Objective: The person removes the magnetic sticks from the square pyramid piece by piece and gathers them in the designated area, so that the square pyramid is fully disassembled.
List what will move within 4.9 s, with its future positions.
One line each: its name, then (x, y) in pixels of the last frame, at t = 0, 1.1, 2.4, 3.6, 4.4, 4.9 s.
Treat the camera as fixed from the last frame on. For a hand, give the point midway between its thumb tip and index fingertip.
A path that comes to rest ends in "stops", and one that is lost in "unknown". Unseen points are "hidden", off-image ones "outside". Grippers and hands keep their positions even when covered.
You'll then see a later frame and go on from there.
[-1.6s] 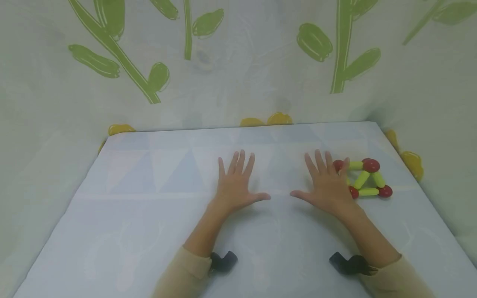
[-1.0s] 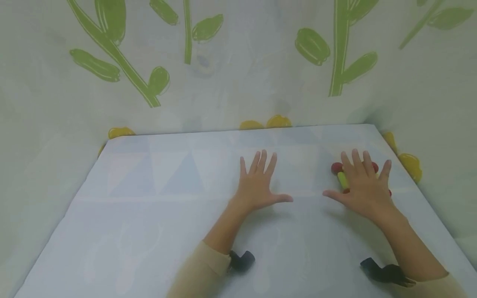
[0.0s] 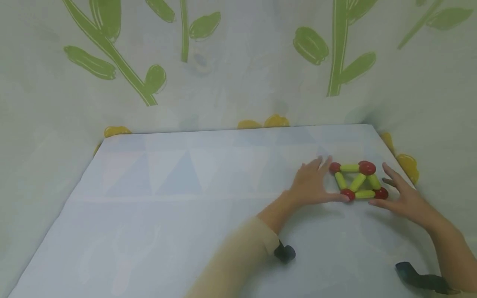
square magnetic frame of red balls and yellow-green sticks: (359, 181) (344, 184) (309, 186) (276, 193) (255, 190) (253, 190)
red magnetic ball: (367, 168) (354, 170) (321, 171) (282, 179) (260, 176) (258, 174)
yellow-green magnetic stick: (358, 182) (343, 182) (311, 184) (274, 193) (251, 190) (250, 191)
yellow-green magnetic stick: (375, 182) (360, 184) (327, 186) (291, 192) (268, 189) (265, 185)
yellow-green magnetic stick: hidden hidden hidden (291, 177) (268, 175) (267, 172)
yellow-green magnetic stick: (350, 168) (338, 169) (308, 170) (271, 177) (249, 175) hidden
left hand: (340, 177) (333, 193) (302, 195) (267, 204) (244, 194) (257, 174)
right hand: (376, 183) (365, 196) (330, 197) (295, 204) (271, 201) (262, 188)

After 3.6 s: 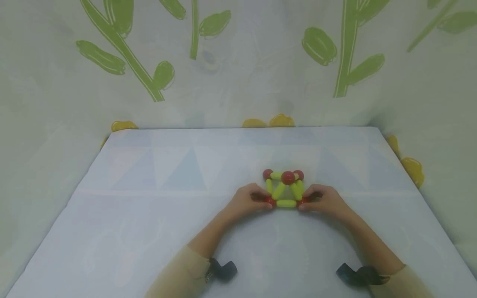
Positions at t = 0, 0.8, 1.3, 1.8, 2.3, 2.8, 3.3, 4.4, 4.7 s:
square magnetic frame of red balls and yellow-green sticks: (285, 190) (264, 187) (263, 188) (264, 187) (265, 188) (264, 193) (264, 195) (268, 195) (269, 196)
red magnetic ball: (288, 178) (265, 174) (263, 172) (263, 172) (264, 174) (264, 177) (264, 179) (264, 170) (254, 163)
yellow-green magnetic stick: (279, 191) (256, 188) (255, 189) (255, 189) (254, 184) (253, 180) (252, 182) (252, 176) (252, 175)
yellow-green magnetic stick: (296, 191) (273, 188) (271, 183) (277, 184) (280, 189) (267, 202) (258, 203) stops
yellow-green magnetic stick: (296, 176) (274, 173) (272, 171) (272, 171) (274, 174) (274, 183) (274, 188) (289, 200) (289, 201)
yellow-green magnetic stick: (277, 175) (255, 173) hidden hidden hidden hidden (272, 177) (277, 171) (281, 169)
left hand: (271, 202) (249, 191) (263, 172) (262, 173) (266, 175) (264, 178) (264, 182) (265, 170) (255, 162)
right hand: (299, 203) (276, 199) (267, 187) (271, 189) (284, 174) (273, 187) (270, 192) (271, 174) (275, 171)

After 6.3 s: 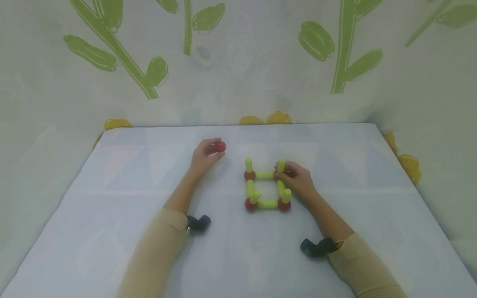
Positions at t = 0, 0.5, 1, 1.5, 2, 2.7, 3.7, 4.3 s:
yellow-green magnetic stick: (249, 165) (249, 165) (249, 165) (249, 165) (249, 165) (249, 164) (229, 162) (222, 165)
left hand: (221, 145) (222, 142) (224, 143) (221, 143) (237, 152) (254, 168) (229, 162) (222, 166)

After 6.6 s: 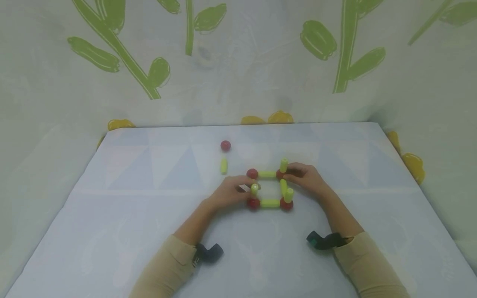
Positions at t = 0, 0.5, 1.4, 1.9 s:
yellow-green magnetic stick: (255, 190) (251, 180) (214, 170) (204, 166)
left hand: (256, 195) (252, 181) (215, 170) (205, 167)

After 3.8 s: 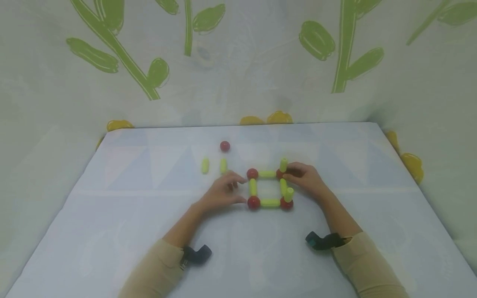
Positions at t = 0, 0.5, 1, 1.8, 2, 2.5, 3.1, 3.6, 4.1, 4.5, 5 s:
yellow-green magnetic stick: (288, 195) (286, 195) (280, 198) (256, 191) (256, 188) (256, 188) (256, 187) (253, 184) (245, 172) (242, 173) (223, 171)
yellow-green magnetic stick: (284, 166) (284, 165) (291, 171) (292, 189) stops
left hand: (245, 192) (254, 203) (249, 192) (251, 170) (252, 168) (252, 178) (259, 194) (255, 190) (246, 172) (244, 174) (224, 172)
right hand: (280, 173) (280, 174) (286, 180) (292, 194) (291, 182) (284, 164) (280, 166) stops

